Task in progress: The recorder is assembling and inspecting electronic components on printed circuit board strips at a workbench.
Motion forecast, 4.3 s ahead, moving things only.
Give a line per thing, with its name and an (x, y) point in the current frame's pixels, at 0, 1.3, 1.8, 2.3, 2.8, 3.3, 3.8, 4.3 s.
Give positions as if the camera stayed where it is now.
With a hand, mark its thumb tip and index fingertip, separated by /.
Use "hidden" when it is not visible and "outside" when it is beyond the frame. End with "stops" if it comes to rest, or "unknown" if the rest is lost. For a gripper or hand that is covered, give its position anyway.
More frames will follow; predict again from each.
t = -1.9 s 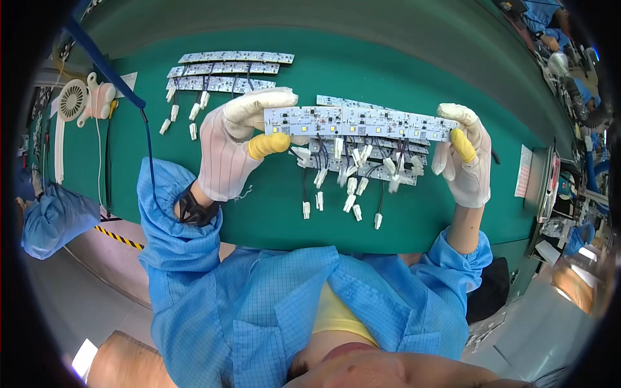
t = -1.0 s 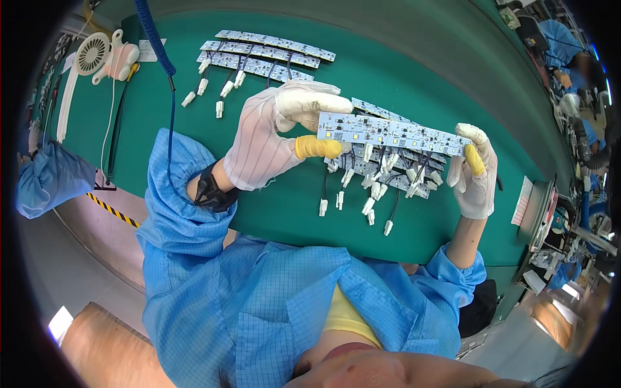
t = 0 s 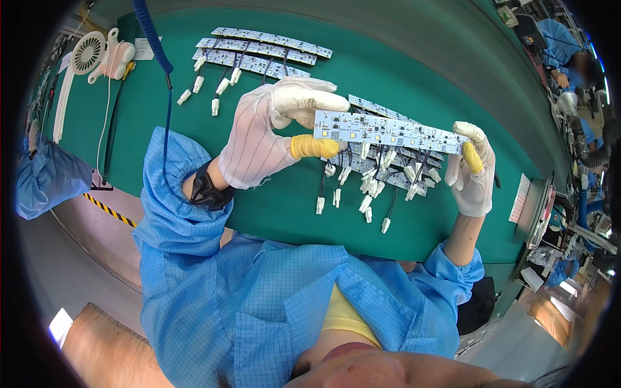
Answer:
left hand: (333, 155)/(340, 106) (335, 137)/(335, 95) (330, 138)/(332, 89) (335, 145)/(335, 99) (329, 145)/(331, 96) (335, 141)/(328, 92) (328, 140)/(328, 96) (322, 132)/(324, 88)
right hand: (469, 142)/(455, 126) (473, 151)/(460, 128) (475, 150)/(460, 129) (474, 151)/(458, 129) (486, 163)/(464, 134) (492, 171)/(471, 135) (487, 164)/(464, 134) (482, 167)/(469, 137)

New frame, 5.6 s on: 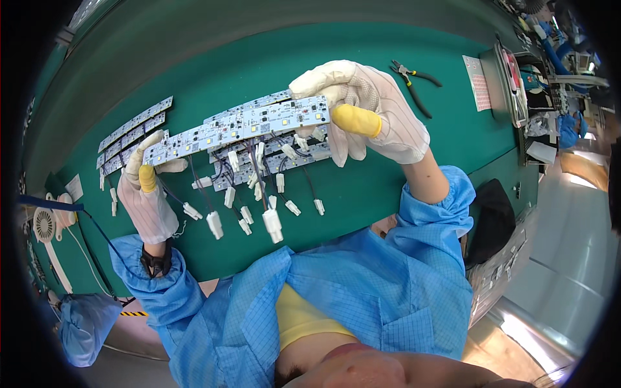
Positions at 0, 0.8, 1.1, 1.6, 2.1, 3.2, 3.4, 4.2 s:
white LED circuit board strip with wires: (233, 129) (192, 150) (191, 141) (228, 132) (206, 134) (217, 132) (220, 130) (187, 142)
left hand: (144, 159)/(156, 131) (167, 191)/(155, 143) (154, 163)/(153, 131) (156, 151)/(155, 127) (155, 173)/(150, 136) (158, 147)/(158, 121) (156, 148)/(155, 124) (160, 173)/(154, 133)
right hand: (344, 117)/(300, 84) (332, 90)/(309, 70) (351, 112)/(305, 75) (327, 124)/(295, 91) (341, 96)/(304, 70) (336, 112)/(305, 84) (325, 116)/(298, 82) (333, 89)/(304, 71)

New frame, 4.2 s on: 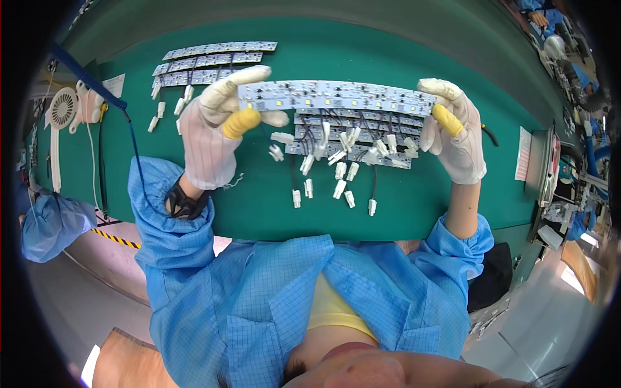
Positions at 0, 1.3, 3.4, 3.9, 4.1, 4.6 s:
white LED circuit board strip with wires: (337, 95) (351, 96) (234, 37) stops
left hand: (261, 107)/(261, 65) (255, 86)/(265, 74) (291, 124)/(289, 80) (284, 129)/(285, 81) (287, 132)/(288, 86) (271, 117)/(270, 74)
right hand: (454, 120)/(422, 88) (442, 109)/(422, 106) (449, 108)/(432, 84) (457, 120)/(432, 88) (458, 117)/(434, 90) (472, 146)/(437, 91)

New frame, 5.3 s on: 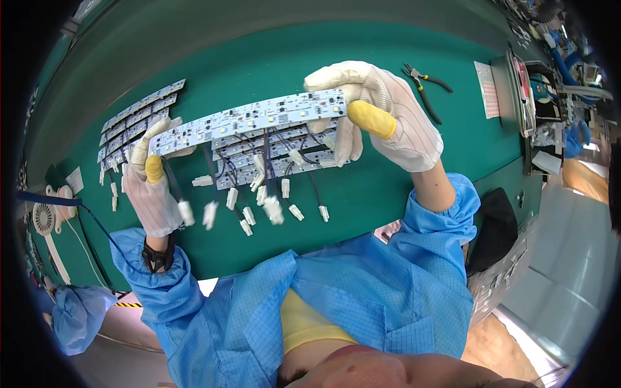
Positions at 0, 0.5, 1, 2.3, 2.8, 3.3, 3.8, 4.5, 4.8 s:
white LED circuit board strip with wires: (247, 117) (241, 122) (235, 120) (240, 117) (253, 122) (231, 114) (138, 97) stops
white LED circuit board strip with wires: (272, 128) (272, 128) (272, 128) (272, 128) (272, 128) (272, 128) (272, 128) (234, 140) (242, 124)
left hand: (152, 147)/(163, 120) (163, 166)/(156, 124) (169, 162)/(161, 120) (163, 170)/(168, 132) (155, 140)/(168, 128) (138, 162)/(161, 119) (93, 125)/(91, 109) (161, 154)/(205, 120) (191, 155)/(198, 126)
right hand: (360, 104)/(316, 86) (370, 108)/(322, 73) (351, 97)/(322, 74) (331, 85)/(314, 76) (332, 110)/(320, 103) (336, 96)/(311, 82) (324, 100)/(319, 69) (320, 149)/(324, 122) (334, 92)/(326, 45)

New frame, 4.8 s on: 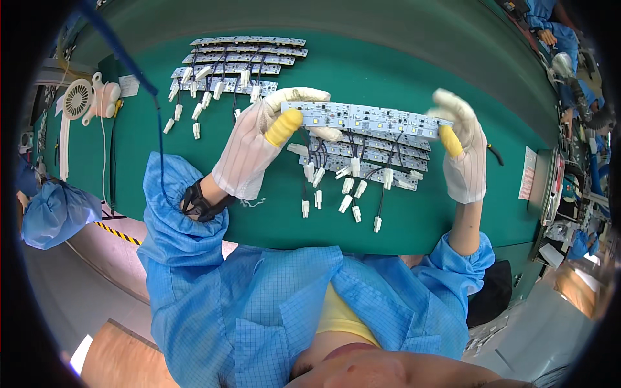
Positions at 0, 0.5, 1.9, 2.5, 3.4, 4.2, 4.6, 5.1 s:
white LED circuit board strip with wires: (369, 119) (374, 118) (384, 134) (360, 107) (368, 109) (359, 106) (362, 107) (353, 107)
left hand: (305, 120)/(318, 98) (297, 140)/(301, 99) (325, 181)/(332, 130) (276, 114)/(273, 76) (269, 94)/(273, 67) (281, 95)/(276, 67) (289, 113)/(298, 75) (288, 99)/(288, 65)
right hand: (452, 133)/(447, 92) (469, 129)/(450, 107) (406, 135)/(444, 89) (460, 130)/(448, 94) (451, 142)/(440, 108) (445, 140)/(435, 108) (450, 133)/(437, 106) (439, 126)/(426, 106)

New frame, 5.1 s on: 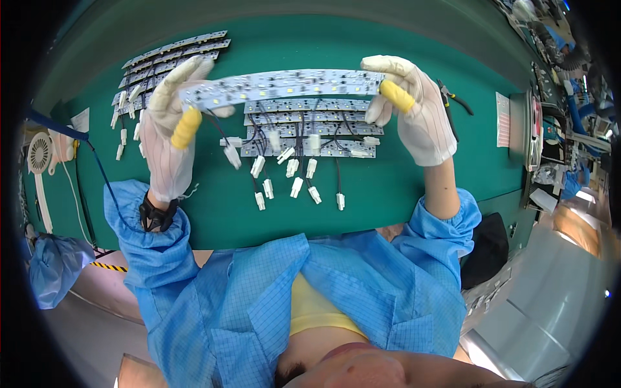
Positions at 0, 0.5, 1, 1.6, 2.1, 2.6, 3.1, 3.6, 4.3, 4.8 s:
white LED circuit board strip with wires: (281, 84) (297, 89) (288, 91) (161, 37) hidden hidden hidden hidden hidden hidden
stack of LED circuit board strips: (158, 75) (158, 75) (158, 75) (158, 75) (159, 79) outside outside (94, 11) stops
left hand: (205, 96)/(206, 61) (197, 87)/(210, 80) (189, 100)/(209, 86) (112, 48)/(122, 40) (150, 115)/(144, 67) outside outside outside (263, 118)/(253, 94) (240, 123)/(241, 78)
right hand: (384, 83)/(368, 65) (391, 96)/(375, 87) (398, 75)/(369, 96) (352, 104)/(343, 76) (349, 143)/(345, 101) (336, 117)/(332, 102) (300, 121)/(287, 75) (229, 292)/(213, 327) (353, 112)/(351, 93) (349, 130)/(348, 64)

